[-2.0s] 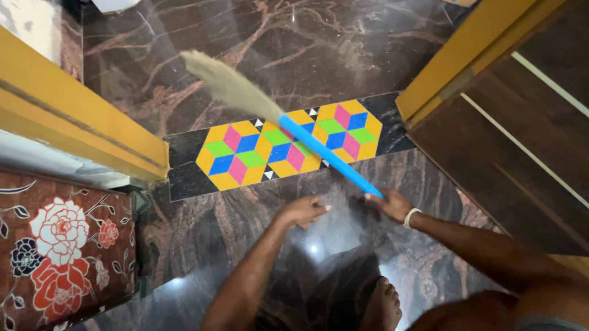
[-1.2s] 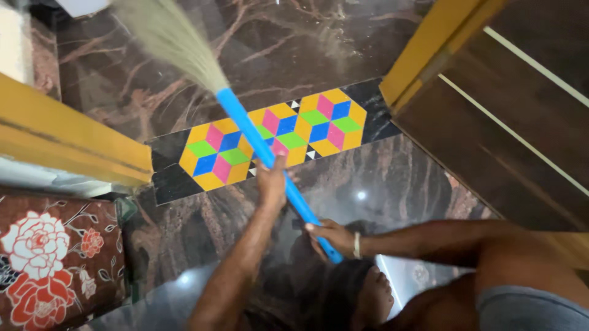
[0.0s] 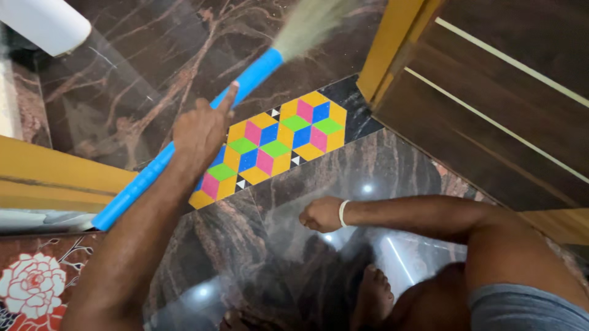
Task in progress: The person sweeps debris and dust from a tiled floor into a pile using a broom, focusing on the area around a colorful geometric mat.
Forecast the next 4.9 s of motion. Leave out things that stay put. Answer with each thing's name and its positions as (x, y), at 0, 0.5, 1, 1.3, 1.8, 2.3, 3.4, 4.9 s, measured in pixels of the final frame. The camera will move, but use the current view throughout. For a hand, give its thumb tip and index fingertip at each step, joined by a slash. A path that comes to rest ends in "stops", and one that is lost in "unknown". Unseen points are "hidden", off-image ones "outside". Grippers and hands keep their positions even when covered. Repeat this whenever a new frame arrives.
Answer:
grass broom with blue handle: (247, 81) (257, 66) (311, 36) (318, 58) (303, 68) (278, 123) (340, 128) (251, 68)
left hand: (226, 117)/(232, 87) (232, 89)/(251, 66) (291, 59)/(305, 37) (291, 79)/(305, 57) (296, 95)/(292, 80) (296, 157)/(289, 142) (300, 200)/(292, 168) (252, 200)/(245, 176)
right hand: (309, 228)/(308, 226) (305, 224)/(305, 222) (306, 231)/(309, 228) (308, 226)/(306, 226) (301, 125)/(292, 131) (315, 184)/(306, 160) (381, 199)/(378, 166) (305, 147)/(295, 103)

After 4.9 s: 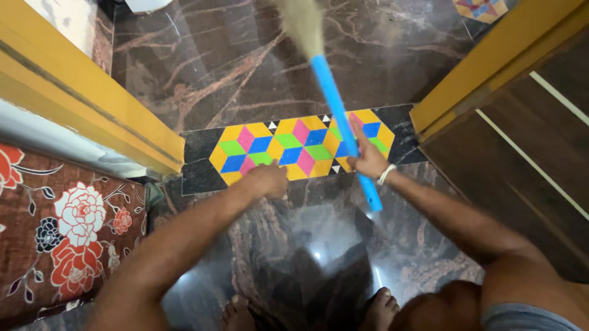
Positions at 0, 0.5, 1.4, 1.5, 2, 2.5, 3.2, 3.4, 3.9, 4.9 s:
grass broom with blue handle: (324, 75) (349, 51) (295, 27) (258, 37) (248, 55) (170, 59) (182, 106) (162, 77) (170, 51) (215, 37)
left hand: (286, 197)/(284, 172) (257, 165)/(250, 146) (223, 138)/(215, 120) (205, 124)/(201, 104) (170, 93)/(164, 78) (177, 94)/(164, 85) (165, 109)/(160, 92) (176, 124)/(169, 106) (182, 149)/(167, 130) (194, 137)/(179, 114)
right hand: (352, 161)/(354, 118) (357, 122)/(365, 96) (311, 114)/(313, 94) (300, 122)/(302, 96) (266, 124)/(271, 119) (216, 115)/(216, 108) (257, 143)/(243, 126) (226, 121)/(221, 110) (206, 99)/(207, 95) (285, 101)/(278, 83)

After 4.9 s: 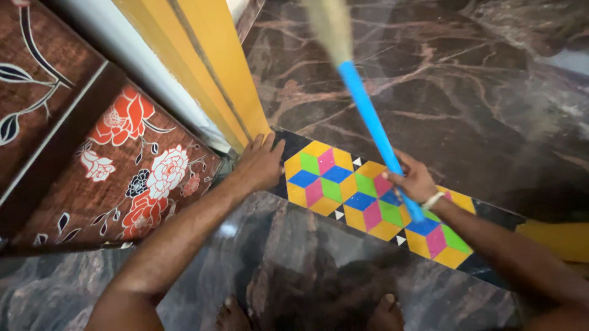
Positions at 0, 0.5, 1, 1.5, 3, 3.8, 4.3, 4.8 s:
grass broom with blue handle: (352, 81) (335, 128) (362, 99) (351, 74) (391, 86) (445, 67) (435, 112) (500, 89)
left hand: (281, 171)/(280, 141) (291, 177)/(291, 148) (297, 187)/(297, 159) (329, 180)/(330, 145) (352, 121)/(350, 115) (333, 113)/(335, 110) (332, 113)/(330, 110) (330, 118)/(324, 113)
right hand: (387, 178)/(389, 153) (417, 179)/(416, 168) (412, 176)/(418, 164) (403, 129)/(407, 114) (396, 171)/(407, 151) (422, 138)/(438, 124) (457, 198)/(463, 187) (488, 190)/(505, 184)

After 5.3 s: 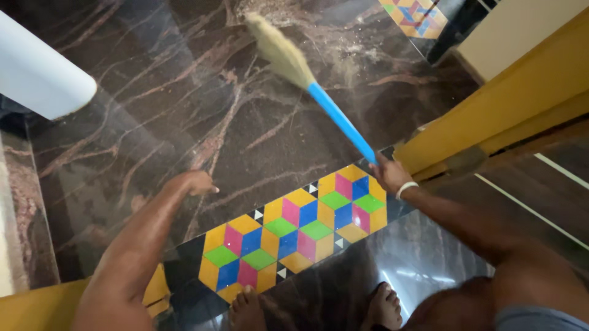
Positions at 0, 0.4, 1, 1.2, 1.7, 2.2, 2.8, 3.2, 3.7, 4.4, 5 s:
grass broom with blue handle: (321, 97) (262, 107) (273, 80) (273, 86) (291, 168) (320, 116) (343, 100) (341, 89) (362, 90) (350, 100) (378, 106)
left hand: (218, 191)/(200, 194) (240, 196)/(231, 197) (299, 151)/(292, 139) (267, 154)/(257, 144) (255, 185)/(249, 186) (284, 129)/(280, 114) (312, 114)/(319, 90) (324, 102)/(320, 89) (344, 104)/(340, 89) (334, 114)/(335, 97) (357, 109)/(362, 101)
right hand: (372, 166)/(375, 152) (330, 166)/(332, 152) (293, 214)/(290, 192) (308, 235)/(300, 222) (324, 231)/(316, 224) (328, 237)/(319, 230) (321, 240)/(312, 235) (323, 238)/(314, 233) (318, 238)/(310, 234) (319, 226)/(312, 224) (324, 240)/(318, 238)

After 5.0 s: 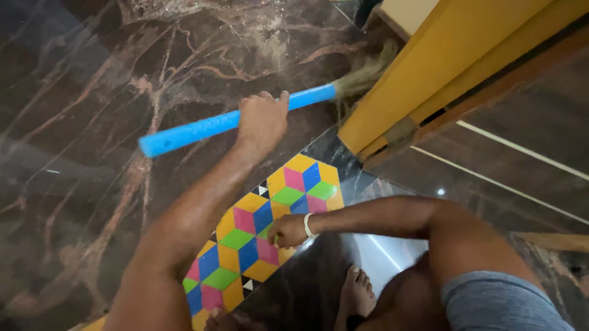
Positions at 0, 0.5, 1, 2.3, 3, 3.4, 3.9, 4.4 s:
grass broom with blue handle: (299, 99) (265, 112) (250, 78) (281, 133) (276, 155) (231, 123) (234, 109) (269, 102)
left hand: (277, 107)/(281, 96) (240, 128)/(242, 106) (239, 94)/(232, 82) (247, 143)/(241, 163) (248, 174)/(241, 181) (200, 148)/(180, 165) (210, 140)/(196, 141) (262, 123)/(247, 129)
right hand: (278, 246)/(273, 245) (279, 248)/(272, 250) (272, 238)/(264, 240) (274, 242)/(268, 243) (277, 246)/(271, 247) (275, 245)/(270, 246) (275, 245)/(269, 245) (270, 243)/(261, 242)

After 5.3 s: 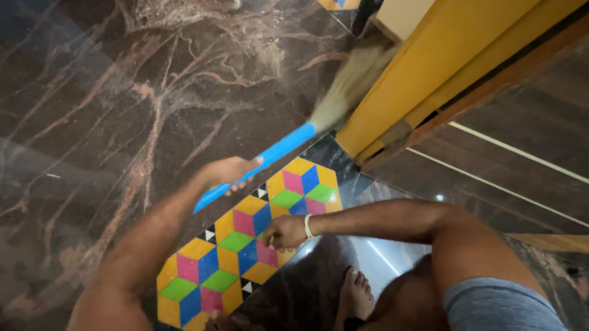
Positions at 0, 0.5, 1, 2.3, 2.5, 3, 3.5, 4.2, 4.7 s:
grass broom with blue handle: (290, 143) (279, 135) (282, 146) (261, 113) (300, 112) (261, 95) (283, 117) (282, 109) (210, 161)
left hand: (261, 158)/(248, 178) (253, 156)/(236, 177) (257, 163)/(241, 178) (245, 141)/(230, 147) (277, 137)/(257, 134) (244, 126)/(226, 130) (268, 146)/(253, 154) (277, 159)/(268, 171) (183, 193)/(181, 172)
right hand: (273, 247)/(267, 247) (275, 249)/(267, 251) (273, 248)/(267, 248) (267, 252)/(259, 249) (273, 256)/(269, 257) (271, 251)/(264, 251) (266, 252)/(257, 250) (244, 226)/(239, 212) (276, 248)/(274, 244)

